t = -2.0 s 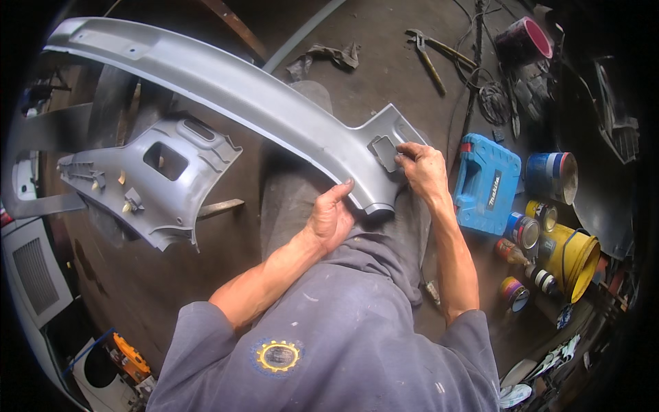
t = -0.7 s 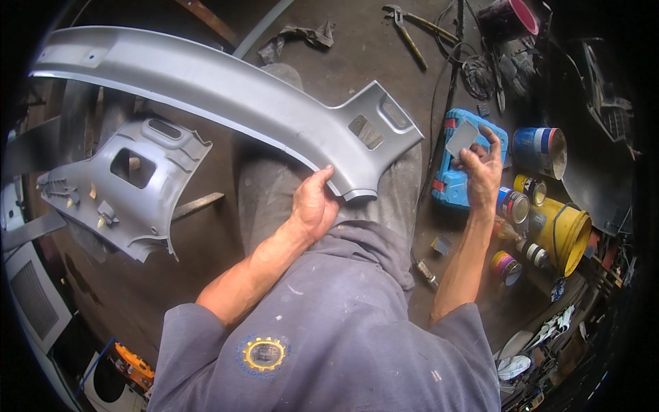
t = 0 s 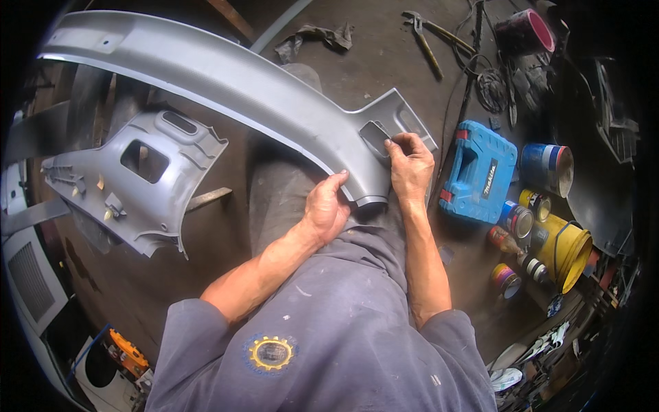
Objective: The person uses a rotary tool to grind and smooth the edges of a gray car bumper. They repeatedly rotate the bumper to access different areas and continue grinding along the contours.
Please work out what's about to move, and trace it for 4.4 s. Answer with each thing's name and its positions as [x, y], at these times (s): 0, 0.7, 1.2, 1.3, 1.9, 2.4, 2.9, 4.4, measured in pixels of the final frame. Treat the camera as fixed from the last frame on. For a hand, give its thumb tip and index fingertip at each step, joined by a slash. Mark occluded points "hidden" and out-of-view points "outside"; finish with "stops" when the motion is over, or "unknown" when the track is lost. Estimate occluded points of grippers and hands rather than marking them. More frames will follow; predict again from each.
long curved gray trim panel: [247, 88] [237, 84] [234, 81] [231, 80] [233, 80] [229, 84] stops
small gray cover plate: [376, 139] [396, 166] [382, 143] [379, 141] [376, 140] [373, 141] stops
left hand: [342, 169]/[355, 162] [388, 162]/[383, 148] [360, 94]/[350, 71] [360, 99]/[350, 81] [364, 128]/[358, 113] [363, 131]/[356, 117] [360, 131]/[355, 122] [360, 133]/[355, 123]
right hand: [390, 144]/[393, 140] [410, 144]/[411, 126] [401, 151]/[402, 141] [398, 149]/[399, 139] [392, 146]/[391, 137] [387, 148]/[388, 139] [385, 148]/[389, 144] [411, 118]/[401, 120]

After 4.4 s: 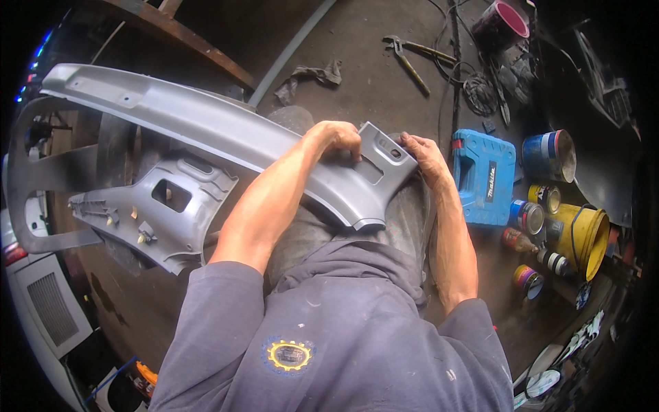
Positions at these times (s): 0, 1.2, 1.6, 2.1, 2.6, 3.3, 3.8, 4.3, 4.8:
long curved gray trim panel: [235, 132] [210, 121] [195, 132] [186, 127] [228, 149] [199, 123] [220, 143] [211, 132] [216, 145]
wide tapered gray trim panel: [144, 211] [144, 211] [144, 211] [144, 211] [144, 211] [125, 277] [183, 226] [223, 220] [207, 218]
small gray cover plate: [369, 170] [374, 159] [379, 173] [380, 162] [377, 173] [396, 142] [396, 149] [387, 149] [386, 159]
left hand: [356, 160]/[352, 152] [360, 148]/[359, 139] [366, 158]/[364, 153] [363, 152]/[365, 140] [221, 128]/[206, 103] [100, 329]/[86, 321] [238, 279]/[232, 256] [284, 245]/[294, 240] [214, 241]/[235, 240]
right hand: [399, 138]/[393, 142] [392, 129]/[375, 140] [404, 143]/[382, 158] [431, 151]/[389, 142] [418, 175]/[398, 164] [433, 138]/[413, 129] [436, 146]/[410, 133] [425, 155]/[405, 138] [427, 161]/[406, 144]

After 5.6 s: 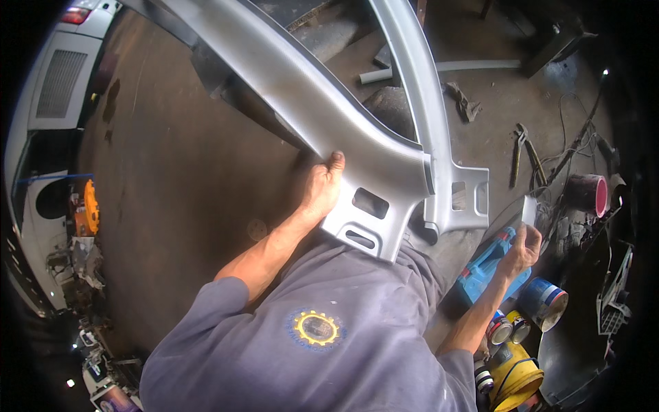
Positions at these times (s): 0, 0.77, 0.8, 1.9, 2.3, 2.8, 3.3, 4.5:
wide tapered gray trim panel: [314, 108] [312, 128] stops
small gray cover plate: [529, 211] [373, 217] [373, 217] [372, 217] [371, 220] [370, 220] [370, 218] [374, 216]
left hand: [341, 149]/[339, 183] [359, 195]/[352, 204] [361, 203]/[356, 204] [359, 211]/[350, 211] [358, 214]/[348, 213] [354, 221]/[347, 213] [357, 217]/[352, 211] [364, 217]/[360, 208]
right hand: [516, 223]/[519, 222] [383, 237]/[392, 212] [383, 237]/[391, 211] [386, 237]/[415, 211] [381, 233]/[407, 215] [381, 231]/[397, 214] [384, 225]/[390, 215] [386, 222]/[390, 214]

